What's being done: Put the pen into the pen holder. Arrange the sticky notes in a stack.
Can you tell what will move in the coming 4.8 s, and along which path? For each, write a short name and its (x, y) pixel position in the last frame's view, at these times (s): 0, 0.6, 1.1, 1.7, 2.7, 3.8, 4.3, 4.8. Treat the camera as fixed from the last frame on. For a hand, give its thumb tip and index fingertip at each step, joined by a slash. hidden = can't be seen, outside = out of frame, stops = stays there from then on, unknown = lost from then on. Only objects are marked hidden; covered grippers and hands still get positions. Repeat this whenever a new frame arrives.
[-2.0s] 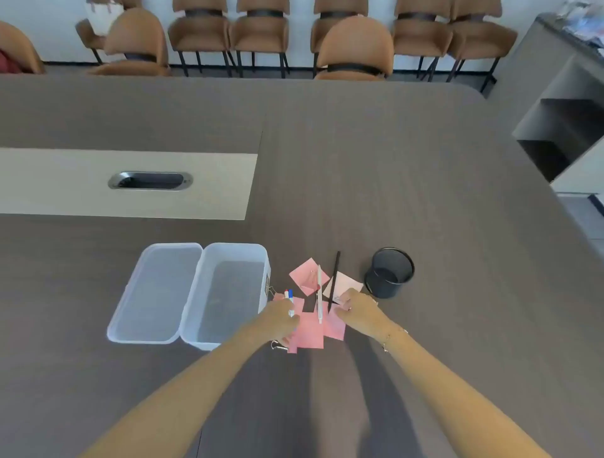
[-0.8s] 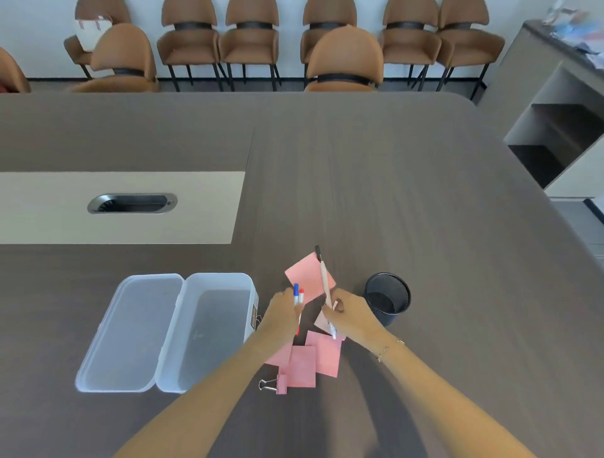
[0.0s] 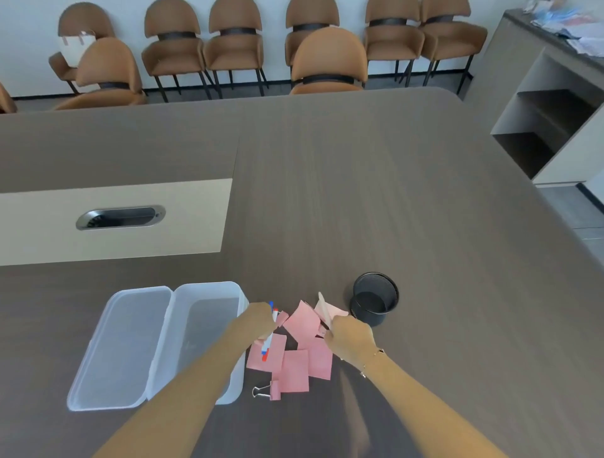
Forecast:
blue and red capped markers: (270, 330) (349, 266) (379, 299) (364, 303) stops
black and white pens: (325, 310) (371, 266) (383, 284) (376, 287) stops
pink sticky notes: (299, 350) (299, 350) (299, 350) (304, 348) (307, 338) (306, 364) (320, 352) (296, 327)
left hand: (264, 325)/(263, 329) (349, 260)/(337, 269) (365, 287)/(363, 282) (283, 363)/(280, 354) (283, 346)/(259, 332) (299, 377)/(289, 368) (313, 355)/(296, 347) (296, 342)/(288, 318)
right hand: (333, 329)/(336, 331) (366, 279)/(371, 287) (387, 296)/(389, 301) (331, 316)/(330, 307) (329, 295)/(331, 299) (299, 312)/(297, 297) (327, 296)/(325, 299) (322, 315)/(320, 313)

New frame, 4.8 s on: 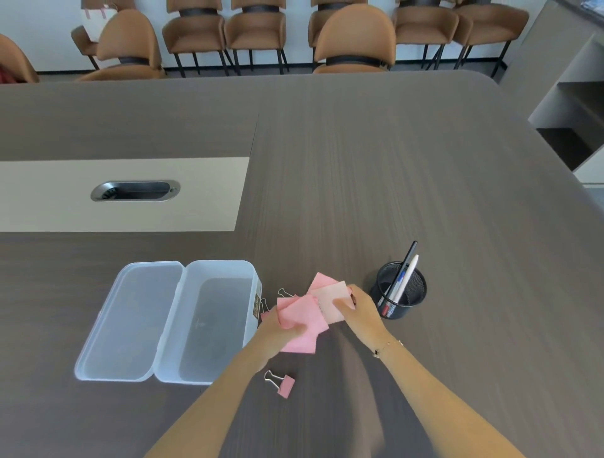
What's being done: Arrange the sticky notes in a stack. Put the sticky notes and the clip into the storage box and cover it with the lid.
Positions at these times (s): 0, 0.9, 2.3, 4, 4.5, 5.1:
pink sticky notes: (310, 314) (315, 321) (316, 317) (217, 294) (221, 296) (221, 296)
pink binder clip: (284, 385) (284, 385) (284, 385) (284, 385) (284, 385) (299, 365)
pink binder clip: (375, 328) (375, 328) (375, 328) (375, 328) (364, 327) (351, 327)
left hand: (310, 328)/(302, 303) (312, 326)/(306, 301) (307, 318)/(306, 309) (212, 292)/(205, 283) (291, 356)/(302, 333) (295, 367)/(301, 355)
right hand: (340, 302)/(337, 300) (329, 320)/(322, 313) (330, 319)/(330, 313) (234, 289)/(234, 284) (355, 337)/(359, 312) (356, 331)/(357, 319)

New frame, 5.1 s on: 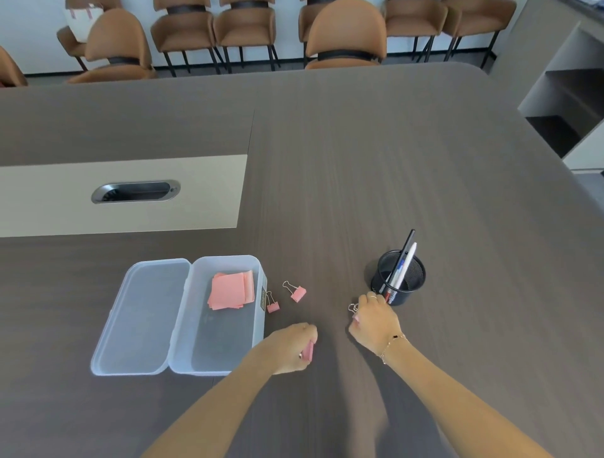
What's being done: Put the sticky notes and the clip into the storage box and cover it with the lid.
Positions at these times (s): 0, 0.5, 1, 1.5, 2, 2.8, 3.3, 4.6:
pink binder clip: (308, 352) hidden hidden hidden (215, 337) (222, 355) stops
pink binder clip: (355, 314) (344, 300) (335, 286) (300, 263) (241, 323) (248, 339) stops
pink binder clip: (297, 293) (294, 293) (328, 283) (289, 261) (237, 321) (242, 330) stops
pink binder clip: (273, 305) (273, 305) (255, 288) (234, 267) (224, 296) (207, 344) (207, 344) hidden
translucent storage box lid: (142, 316) (142, 316) (142, 316) (142, 316) (142, 316) (148, 317) (129, 314) (218, 315)
left hand: (304, 354)/(309, 343) (275, 273)/(275, 264) (269, 311)/(279, 298) (245, 264)/(244, 264) (217, 348)/(215, 342) (161, 302)/(118, 284) (100, 280)/(103, 281) (208, 308)/(197, 283)
right hand: (360, 318)/(361, 307) (292, 298)/(299, 284) (330, 285)/(334, 284) (288, 263)/(294, 262) (237, 322)/(244, 308) (251, 305)/(257, 288) (249, 299)/(262, 293) (256, 305)/(258, 306)

